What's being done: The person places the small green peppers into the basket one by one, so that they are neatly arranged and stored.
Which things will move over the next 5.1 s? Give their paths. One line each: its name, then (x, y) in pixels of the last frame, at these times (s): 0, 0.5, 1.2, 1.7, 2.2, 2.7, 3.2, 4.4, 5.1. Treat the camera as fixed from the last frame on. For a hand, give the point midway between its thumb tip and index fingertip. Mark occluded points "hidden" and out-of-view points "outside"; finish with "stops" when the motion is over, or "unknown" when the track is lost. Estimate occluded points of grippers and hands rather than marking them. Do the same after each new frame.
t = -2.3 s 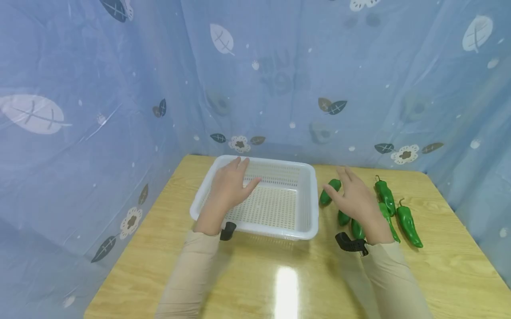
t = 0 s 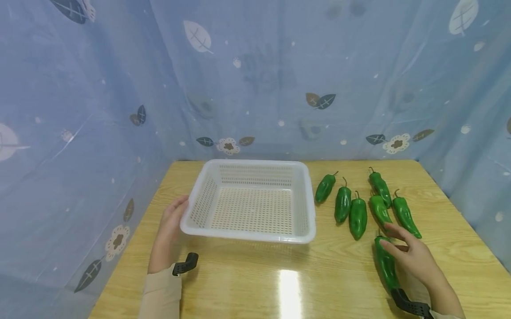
green pepper: (386, 263) (384, 263) (383, 265) (381, 263) (384, 262) (386, 262) (389, 259) (353, 220) (321, 196)
left hand: (188, 199) (189, 198) (192, 193) (194, 193) stops
right hand: (387, 233) (375, 239) (369, 240) (368, 242) (372, 243) (376, 241) (381, 237) (346, 195) (313, 172)

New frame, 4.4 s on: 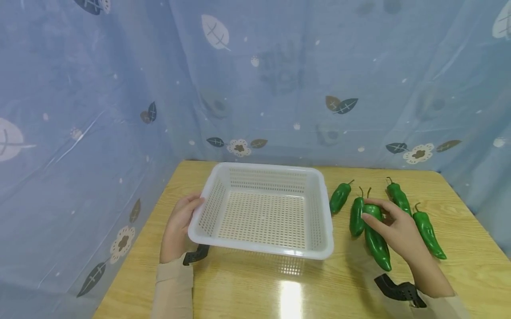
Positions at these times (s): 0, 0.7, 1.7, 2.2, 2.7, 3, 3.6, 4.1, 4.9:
green pepper: (376, 236) (342, 208) (290, 192) (264, 194) (247, 199) (239, 205) (230, 212) (228, 213) (228, 216)
right hand: (367, 207) (332, 181) (281, 174) (255, 178) (239, 185) (231, 193) (225, 203) (223, 204) (223, 199)

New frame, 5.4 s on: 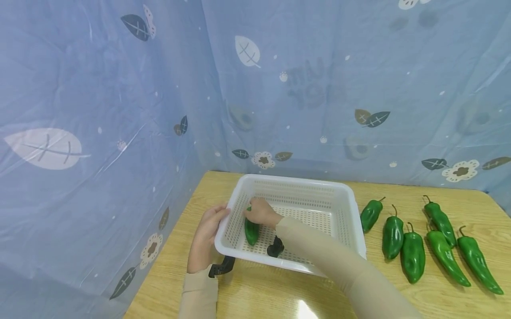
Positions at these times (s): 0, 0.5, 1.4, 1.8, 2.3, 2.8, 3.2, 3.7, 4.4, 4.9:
green pepper: (477, 263) (477, 263) (477, 263) (477, 263) (477, 263) (477, 263) (477, 263) (477, 263) (494, 268) (489, 266)
right hand: (248, 210) (247, 213) (271, 185) (293, 173) (339, 161) (406, 166) (455, 196) (469, 229) (462, 240) (461, 242)

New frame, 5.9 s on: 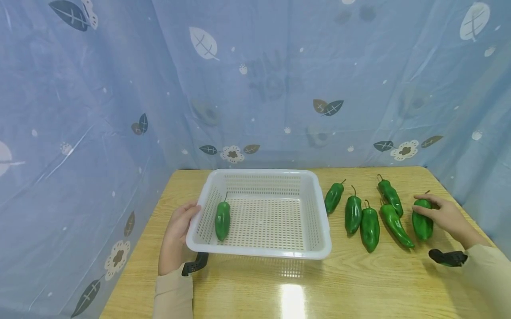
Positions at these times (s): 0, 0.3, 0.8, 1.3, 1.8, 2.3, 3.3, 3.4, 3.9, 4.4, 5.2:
green pepper: (422, 219) (418, 210) (402, 199) (384, 193) (362, 189) (334, 186) (287, 189) (279, 190) (258, 194) (243, 204) (238, 215)
right hand: (416, 202) (412, 191) (396, 178) (377, 173) (355, 169) (329, 167) (280, 173) (273, 174) (252, 180) (236, 191) (230, 206)

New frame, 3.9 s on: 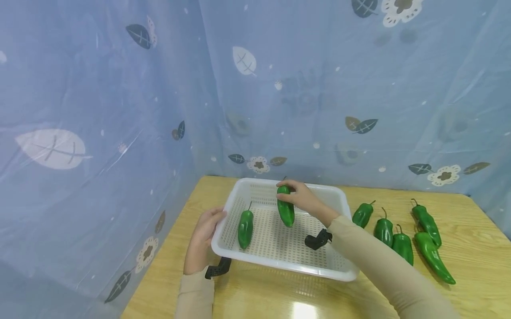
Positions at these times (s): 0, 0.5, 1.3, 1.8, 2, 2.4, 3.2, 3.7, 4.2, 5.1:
green pepper: (285, 206) (271, 213) (263, 224) (261, 228) stops
right hand: (278, 191) (261, 200) (254, 214) (254, 218) (253, 218) (252, 217) (255, 207) (274, 193) (293, 179) (380, 164)

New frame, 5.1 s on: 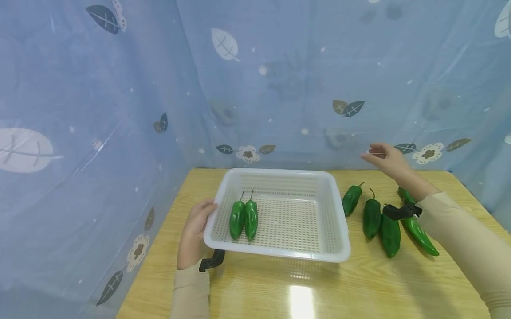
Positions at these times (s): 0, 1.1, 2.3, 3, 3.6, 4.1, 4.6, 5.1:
green pepper: (407, 198) (407, 198) (414, 203) (413, 203) (415, 203) (416, 203) (418, 200) (414, 192)
right hand: (368, 149) (420, 191) (406, 188) (403, 187) (407, 187) (407, 187) (411, 182) (408, 174)

